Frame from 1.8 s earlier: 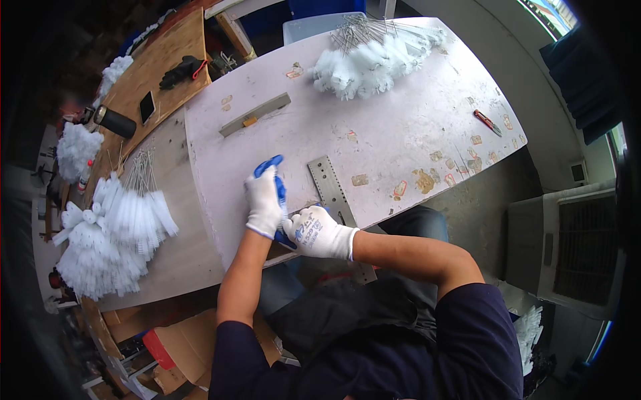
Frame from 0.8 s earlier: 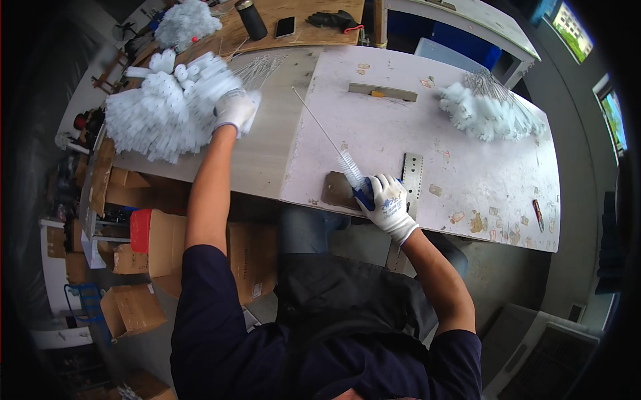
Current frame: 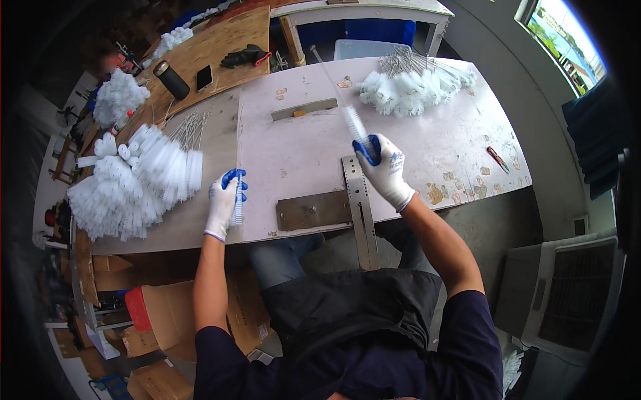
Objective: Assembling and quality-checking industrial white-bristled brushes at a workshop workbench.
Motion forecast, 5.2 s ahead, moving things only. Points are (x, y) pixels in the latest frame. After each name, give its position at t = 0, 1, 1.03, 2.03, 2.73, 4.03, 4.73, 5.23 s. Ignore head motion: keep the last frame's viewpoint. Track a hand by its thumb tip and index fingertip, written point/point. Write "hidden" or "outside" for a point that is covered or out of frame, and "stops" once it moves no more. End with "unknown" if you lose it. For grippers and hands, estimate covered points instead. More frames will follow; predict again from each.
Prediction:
white-bristled wire brush: (237, 202) (307, 169) (307, 169) (311, 176) (316, 169) (378, 233) (323, 222) (297, 221)
left hand: (236, 177)/(243, 175) (301, 157)/(314, 150) (303, 156)/(315, 151) (309, 161)/(313, 156) (318, 161)/(318, 157) (359, 222)/(370, 218) (315, 227)/(322, 233) (292, 255)/(286, 246)
right hand: (357, 150)/(368, 145) (314, 188)/(321, 186) (315, 186)/(322, 185) (323, 195)/(328, 184) (322, 212)/(318, 199) (328, 206)/(340, 203) (326, 220)/(341, 205) (331, 218)/(335, 203)

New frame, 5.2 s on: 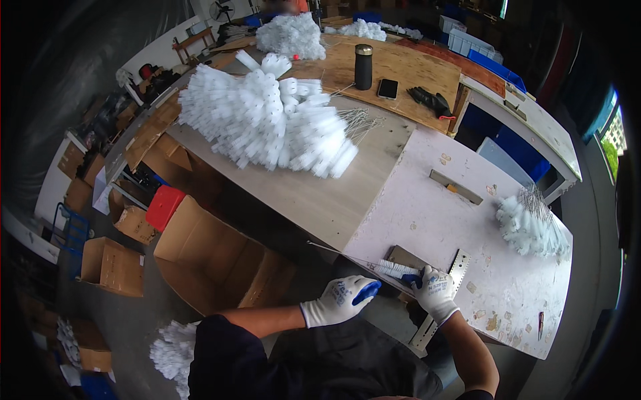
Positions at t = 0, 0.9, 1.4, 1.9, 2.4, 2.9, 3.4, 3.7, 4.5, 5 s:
white-bristled wire brush: (387, 268) (421, 258) (420, 242) (412, 243) (415, 241) (419, 240) (535, 230) hidden hidden hidden
white-bristled wire brush: hidden hidden hidden hidden (348, 180) (373, 224) (383, 233) (375, 232) (417, 235) (432, 228)
left hand: (374, 295)/(375, 284) (432, 226)/(438, 225) (424, 219)/(420, 217) (353, 149)/(354, 142) (363, 159)/(361, 154) (387, 209)/(392, 197) (391, 211)/(396, 196) (381, 208)/(380, 193) (420, 209)/(424, 199) (440, 209)/(434, 208)
right hand: (414, 286)/(425, 277) (408, 286)/(418, 280) (411, 276)/(423, 277) (408, 280)/(421, 272) (411, 281)/(424, 268) (413, 274)/(424, 267) (536, 256)/(522, 257) (472, 273)/(469, 269) (420, 265)/(422, 266) (426, 250)/(431, 252)

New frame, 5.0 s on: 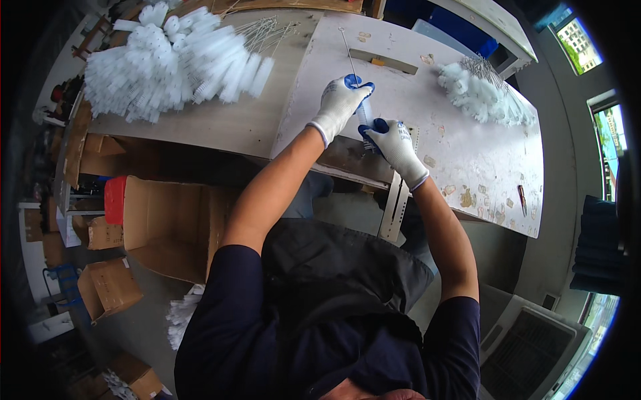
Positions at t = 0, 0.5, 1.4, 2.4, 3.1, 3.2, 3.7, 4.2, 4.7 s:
white-bristled wire brush: (364, 109) (364, 116) (365, 130) (363, 121) (398, 195) (403, 209) (338, 186) (321, 171) (322, 140)
left hand: (366, 87)/(361, 88) (365, 100)/(374, 92) (376, 112)/(367, 109) (372, 115)/(368, 111) (327, 141)/(336, 144) (348, 184)/(356, 187) (332, 189)/(339, 198) (298, 164)/(303, 154) (306, 126)/(315, 119)
right hand: (364, 132)/(371, 134) (368, 131)/(366, 132) (386, 147)/(390, 141) (365, 162)/(362, 149) (368, 171)/(368, 170) (368, 173)/(369, 171) (350, 167)/(365, 167) (357, 175)/(365, 167) (352, 166)/(363, 164)

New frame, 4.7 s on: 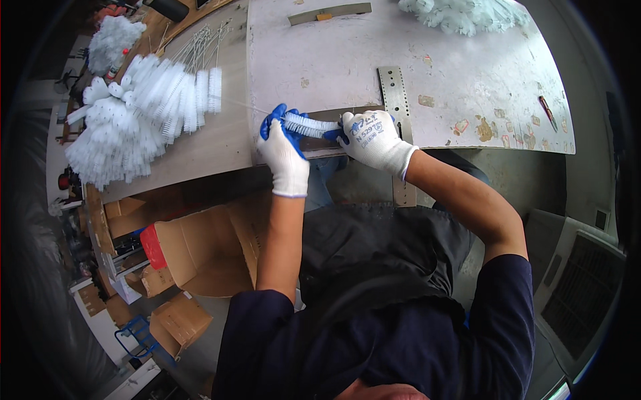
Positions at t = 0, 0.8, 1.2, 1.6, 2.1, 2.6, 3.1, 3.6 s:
white-bristled wire brush: (298, 124) (326, 98) (328, 100) (326, 106) (325, 105) (328, 106) (331, 103) (334, 104)
left hand: (276, 117)/(282, 106) (307, 73)/(303, 77) (238, 77)/(228, 66) (231, 75)/(232, 77) (224, 71)/(226, 71) (220, 70)/(225, 70) (226, 67)/(231, 68) (228, 78)/(230, 75)
right hand: (343, 137)/(355, 129) (343, 134)/(358, 127) (351, 134)/(359, 116) (354, 138)/(357, 117) (353, 138)/(355, 115) (355, 138)/(357, 114) (358, 134)/(361, 116) (361, 132)/(359, 113)

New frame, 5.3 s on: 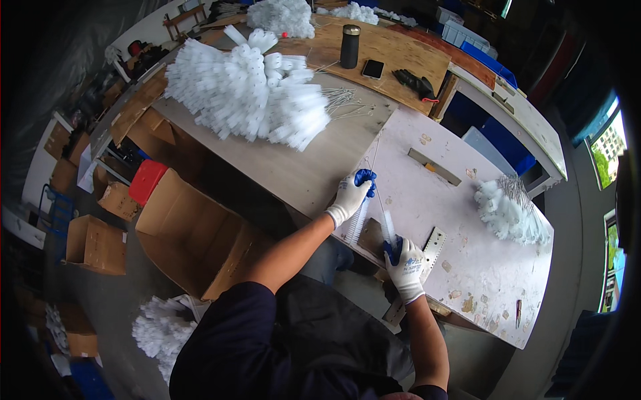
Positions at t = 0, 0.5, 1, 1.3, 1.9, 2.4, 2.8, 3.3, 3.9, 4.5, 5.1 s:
white-bristled wire brush: (387, 221) (387, 222) (389, 222) (390, 221) (387, 224) (400, 217) (398, 216) (410, 217) (523, 221) hidden hidden
white-bristled wire brush: (361, 213) (360, 214) (360, 212) (359, 213) (359, 213) (357, 211) (357, 209) (353, 207) (352, 210) (373, 213) (402, 213)
left hand: (370, 183)/(375, 180) (372, 184)/(375, 182) (370, 181)/(375, 179) (370, 181)/(377, 177) (367, 179)/(374, 175) (369, 179)/(376, 175) (367, 179)/(375, 176) (364, 180)/(371, 175) (362, 182)/(369, 177) (381, 182)/(389, 177) (412, 191)/(420, 193)
right hand: (387, 253)/(400, 242) (387, 253)/(400, 243) (387, 254)/(400, 244) (387, 252)/(401, 244) (388, 253)/(399, 244) (399, 246)/(406, 240) (399, 245)/(406, 240) (412, 242)/(418, 241) (523, 238)/(530, 241) (387, 247)/(393, 245) (408, 230)/(407, 232)

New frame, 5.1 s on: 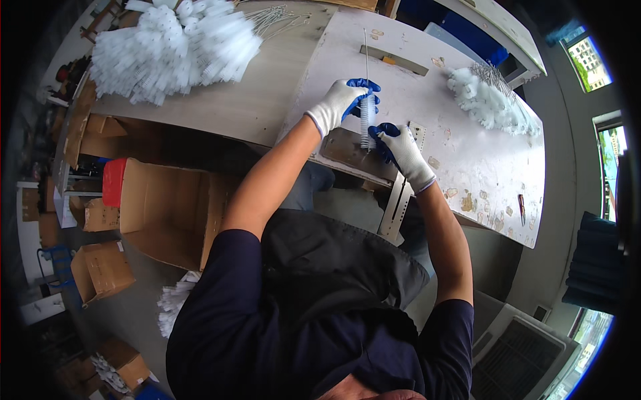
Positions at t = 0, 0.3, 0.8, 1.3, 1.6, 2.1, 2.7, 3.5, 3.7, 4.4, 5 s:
white-bristled wire brush: (368, 114) (370, 118) (370, 120) (375, 113) (386, 120) (387, 129) (404, 201) (349, 166) (334, 157) (345, 133) (345, 120)
left hand: (372, 89)/(382, 89) (378, 94)/(383, 94) (376, 97)/(383, 97) (374, 102)/(384, 101) (394, 110)/(398, 111) (384, 107)/(385, 103) (393, 192)/(399, 192) (336, 175)/(334, 178) (328, 182)/(329, 170) (336, 101)/(344, 97) (335, 96)/(341, 95)
right hand: (378, 132)/(379, 134) (378, 134)/(384, 134) (380, 160)/(378, 133) (373, 160)/(367, 140) (378, 158)/(377, 148) (376, 162)/(376, 152) (371, 154)/(381, 158) (372, 172)/(381, 158) (366, 170)/(378, 159) (362, 165)/(374, 161) (355, 154)/(365, 151)

